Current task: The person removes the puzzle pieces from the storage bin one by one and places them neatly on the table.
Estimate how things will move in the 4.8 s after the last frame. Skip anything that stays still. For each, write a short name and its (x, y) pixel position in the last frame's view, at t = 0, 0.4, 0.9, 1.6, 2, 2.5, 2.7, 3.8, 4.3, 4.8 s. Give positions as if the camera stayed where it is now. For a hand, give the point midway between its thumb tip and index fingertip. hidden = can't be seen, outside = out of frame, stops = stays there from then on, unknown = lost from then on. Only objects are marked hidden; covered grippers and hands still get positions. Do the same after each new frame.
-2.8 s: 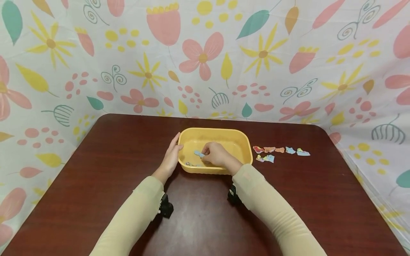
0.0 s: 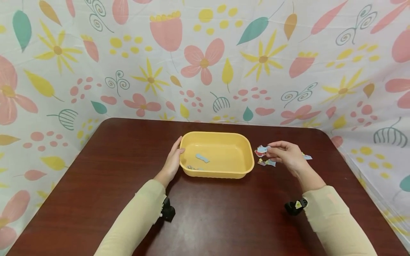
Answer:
short light-blue puzzle piece: (263, 149) (270, 152) (279, 155) (283, 161) (280, 161) stops
right hand: (274, 147) (282, 150) (289, 153) (295, 158) (292, 159) (291, 158) (293, 158) (266, 143) (249, 139) (230, 143)

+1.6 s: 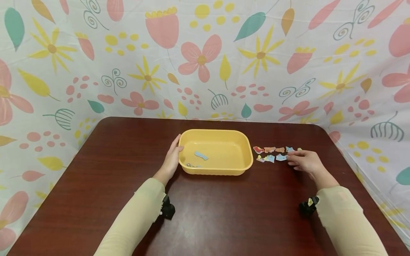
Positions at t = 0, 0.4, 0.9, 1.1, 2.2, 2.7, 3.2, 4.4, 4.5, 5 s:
right hand: (293, 155) (290, 155) (290, 154) (291, 154) (264, 140) (248, 137) (229, 141) (198, 156) stops

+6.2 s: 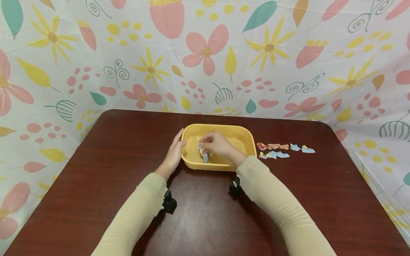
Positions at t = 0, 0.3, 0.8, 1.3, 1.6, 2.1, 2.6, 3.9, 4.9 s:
blue puzzle piece with red and yellow pattern: (204, 153) (204, 152) (208, 149) (214, 147) (218, 146) (228, 143) (239, 143) (270, 147) (295, 153)
right hand: (206, 144) (209, 142) (215, 140) (222, 138) (227, 137) (238, 134) (250, 134) (278, 140) (307, 146)

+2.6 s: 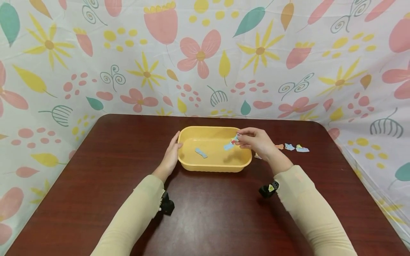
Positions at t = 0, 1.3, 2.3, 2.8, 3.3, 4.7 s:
blue puzzle piece with red and yellow pattern: (233, 143) (264, 146) (288, 151) (296, 153) (299, 154) (297, 156)
right hand: (244, 135) (272, 140) (301, 145) (310, 148) (315, 151) (302, 140)

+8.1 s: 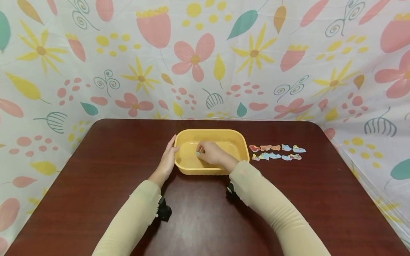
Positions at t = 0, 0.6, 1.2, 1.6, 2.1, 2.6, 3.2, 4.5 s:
long narrow light-blue puzzle piece: (199, 154) (203, 152) (206, 148) (213, 143) (223, 139) (239, 137) (262, 139) (304, 149)
right hand: (203, 154) (206, 147) (210, 142) (218, 138) (231, 133) (249, 130) (272, 135) (318, 146)

